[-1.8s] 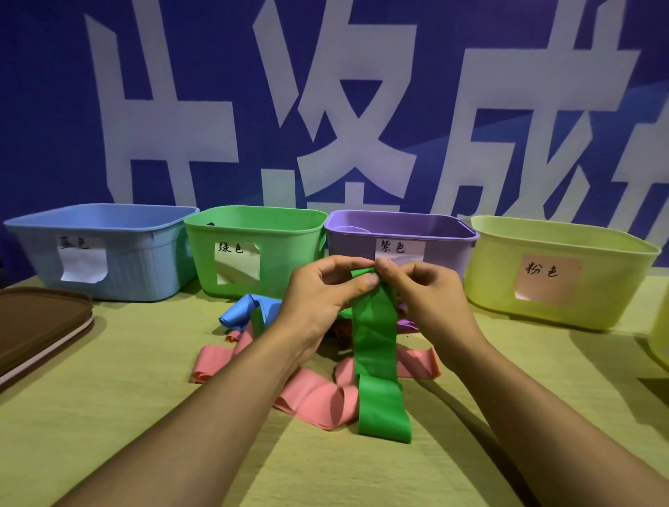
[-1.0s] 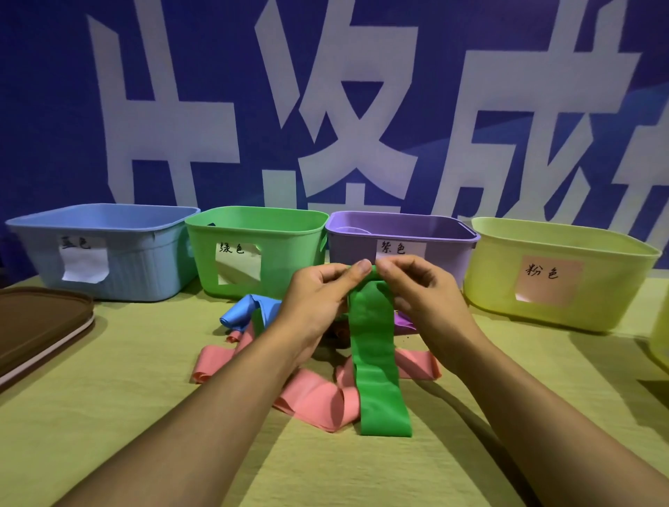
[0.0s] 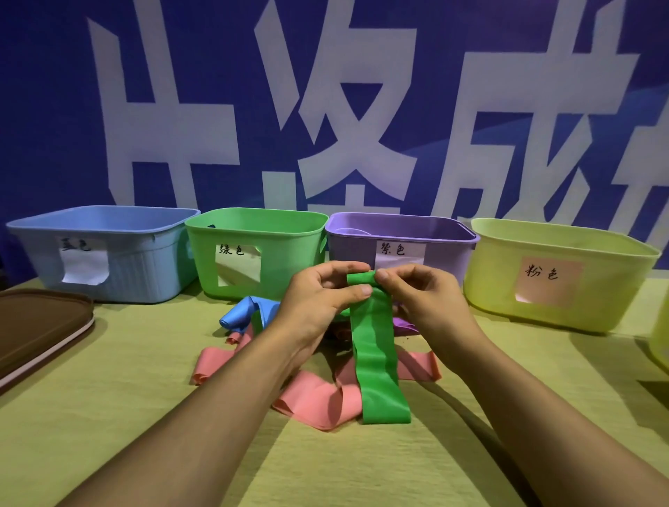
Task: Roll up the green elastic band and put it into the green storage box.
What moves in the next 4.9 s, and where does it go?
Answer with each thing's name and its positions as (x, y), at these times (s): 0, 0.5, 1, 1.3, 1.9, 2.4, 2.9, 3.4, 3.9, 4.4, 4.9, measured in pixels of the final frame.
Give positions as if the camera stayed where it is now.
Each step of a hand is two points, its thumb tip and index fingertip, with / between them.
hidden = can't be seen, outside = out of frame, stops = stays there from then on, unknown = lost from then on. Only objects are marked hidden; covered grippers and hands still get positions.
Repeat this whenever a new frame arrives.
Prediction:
green elastic band: (375, 345) (371, 344) (378, 342) (379, 337) (373, 329) (370, 328) (371, 321) (380, 319) (373, 306) (368, 303) (371, 300)
left hand: (370, 293)/(368, 269) (365, 269)/(368, 285) (372, 285)/(373, 279) (371, 291)/(369, 275) (362, 262)/(372, 283) (364, 269)/(373, 294) (370, 273)/(375, 287) (378, 278)/(383, 288) (376, 299)/(379, 295) (373, 274)/(376, 285) (372, 282)/(371, 284)
right hand: (380, 273)/(375, 280) (376, 284)/(374, 272) (387, 257)/(372, 291) (378, 268)/(374, 293) (376, 285)/(370, 279) (375, 291)/(367, 276) (386, 260)/(376, 285) (378, 262)/(379, 298) (379, 270)/(379, 280) (374, 283)/(375, 269) (389, 259)/(376, 275)

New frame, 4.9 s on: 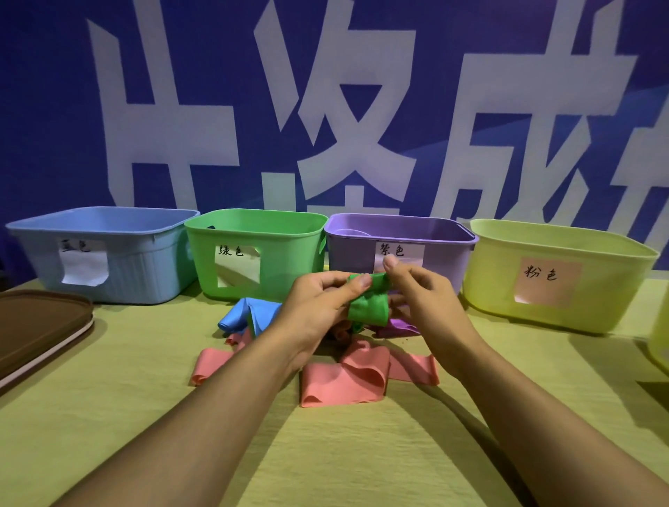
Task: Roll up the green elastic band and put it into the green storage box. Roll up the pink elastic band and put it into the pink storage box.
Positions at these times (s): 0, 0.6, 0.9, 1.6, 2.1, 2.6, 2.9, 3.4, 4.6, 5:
green elastic band: (370, 301) (373, 302) (369, 299) (372, 290) (369, 288) (363, 284) (372, 277) (361, 273) (310, 202) hidden
left hand: (371, 283)/(371, 285) (369, 290)/(367, 284) (362, 267)/(372, 288) (365, 281)/(368, 282) (367, 296)/(365, 279) (369, 301)/(365, 277) (367, 285)/(365, 279) (363, 273)/(360, 269) (317, 198)/(309, 200) (311, 227)/(291, 230)
right hand: (388, 260)/(375, 276) (380, 267)/(377, 293) (378, 270)/(374, 285) (386, 260)/(372, 280) (379, 269)/(373, 295) (377, 278)/(371, 284) (378, 281)/(373, 278) (374, 275)/(368, 273) (348, 292)/(357, 264) (349, 293)/(357, 269)

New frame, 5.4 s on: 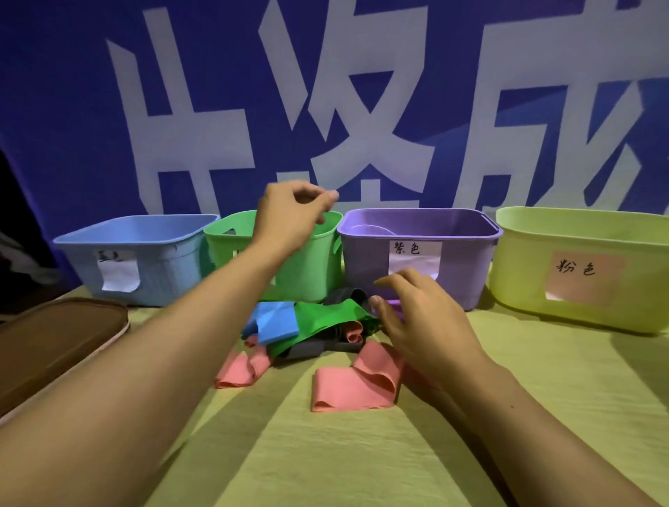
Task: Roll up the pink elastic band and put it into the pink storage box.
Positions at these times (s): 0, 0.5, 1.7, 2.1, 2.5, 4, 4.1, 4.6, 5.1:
pink elastic band: (366, 381) (360, 390) (425, 303) (431, 307) (378, 302) (387, 348) (389, 352) (387, 377) (385, 381)
left hand: (334, 192)/(330, 201) (363, 265)/(365, 282) (387, 308)/(385, 251) (382, 299)/(382, 280) (328, 218)/(327, 217) (389, 224)/(391, 210) (389, 232)/(387, 220) (394, 283)/(396, 270) (397, 283)/(397, 273)
right hand: (369, 297)/(374, 287) (356, 371)/(369, 354) (434, 250)/(419, 265) (437, 261)/(424, 275) (385, 297)/(385, 301) (396, 397)/(419, 376) (400, 321)/(413, 321) (400, 275)/(393, 273) (406, 269)/(398, 285)

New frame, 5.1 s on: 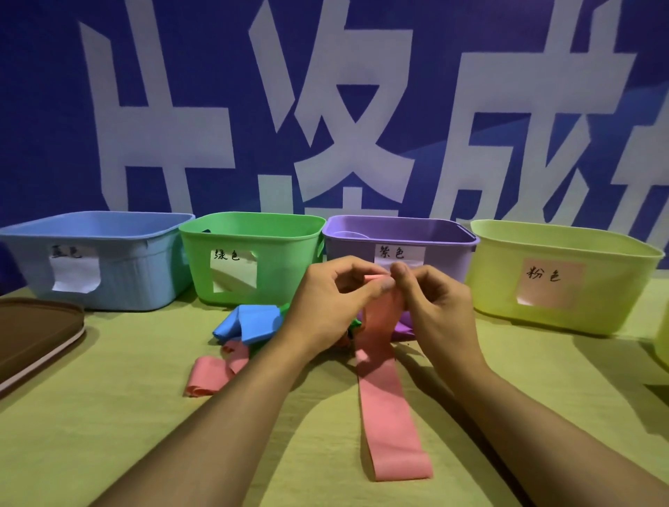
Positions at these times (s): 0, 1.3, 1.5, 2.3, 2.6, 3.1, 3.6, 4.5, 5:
left hand: (388, 282)/(388, 273) (375, 261)/(377, 267) (370, 266)/(373, 263) (371, 271)/(374, 269) (371, 266)/(373, 267) (365, 267)/(367, 262) (369, 278)/(369, 266) (370, 293)/(375, 266) (366, 268)/(370, 266)
right hand: (398, 268)/(389, 284) (394, 266)/(384, 265) (407, 260)/(387, 275) (399, 267)/(386, 273) (394, 271)/(388, 272) (386, 280)/(383, 272) (389, 278)/(384, 272) (397, 273)/(396, 272) (393, 276)/(396, 265)

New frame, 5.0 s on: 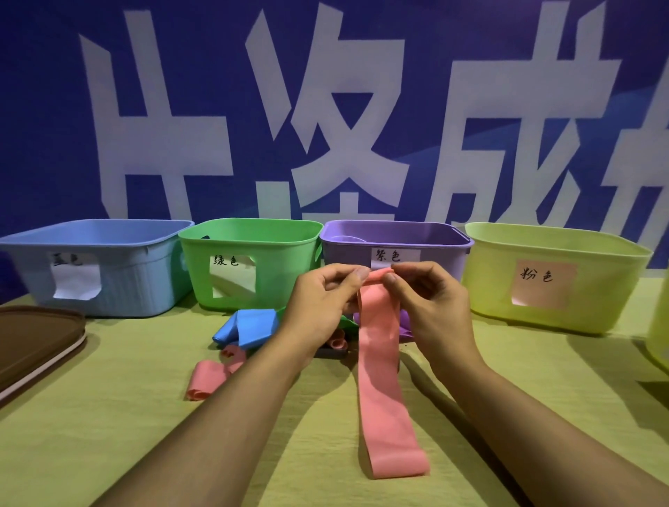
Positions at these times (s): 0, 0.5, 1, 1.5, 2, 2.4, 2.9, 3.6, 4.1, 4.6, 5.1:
pink elastic band: (380, 372) (381, 375) (381, 376) (379, 374) (382, 373) (382, 361) (380, 361) (370, 354) (375, 352) (373, 340) (369, 338)
left hand: (363, 271)/(367, 269) (366, 278)/(370, 268) (367, 277)/(368, 271) (365, 275)/(371, 286) (371, 286)/(375, 288) (366, 300)/(372, 284) (367, 275)/(372, 281) (373, 277)/(372, 284) (372, 286)/(371, 280) (367, 266)/(381, 289) (378, 258)/(386, 277)
right hand: (389, 278)/(392, 267) (393, 268)/(382, 274) (390, 278)/(382, 276) (385, 284)/(379, 271) (386, 275)/(380, 288) (385, 280)/(382, 281) (380, 286)/(378, 276) (385, 271)/(373, 290) (383, 278)/(374, 290) (380, 284)/(375, 272) (380, 284)/(374, 266)

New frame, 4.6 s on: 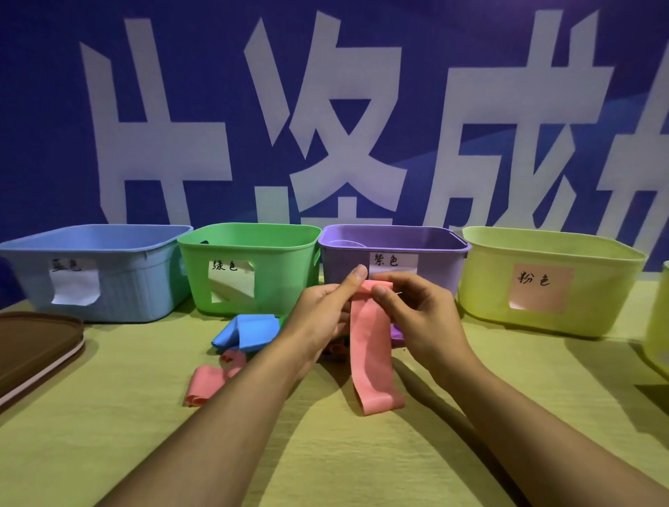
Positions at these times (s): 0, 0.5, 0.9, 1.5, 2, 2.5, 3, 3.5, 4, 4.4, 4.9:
pink elastic band: (371, 345) (367, 343) (368, 334) (387, 326) (381, 318) (372, 312) (371, 317) (386, 315) (389, 318) (385, 314) (372, 311)
left hand: (366, 270)/(380, 293) (376, 263)/(384, 281) (369, 273)/(378, 282) (378, 289)/(388, 278) (374, 297)/(382, 273) (367, 259)/(358, 306) (368, 259)/(373, 304) (379, 280)/(389, 288) (382, 293)/(386, 296) (388, 284)/(383, 293) (372, 267)/(383, 314)
right hand: (378, 289)/(373, 277) (379, 289)/(372, 271) (388, 275)/(376, 271) (397, 264)/(386, 311) (387, 276)/(372, 293) (380, 284)/(367, 281) (382, 279)/(367, 277) (401, 263)/(375, 297) (393, 268)/(374, 295) (389, 277)/(374, 294) (382, 286)/(367, 294)

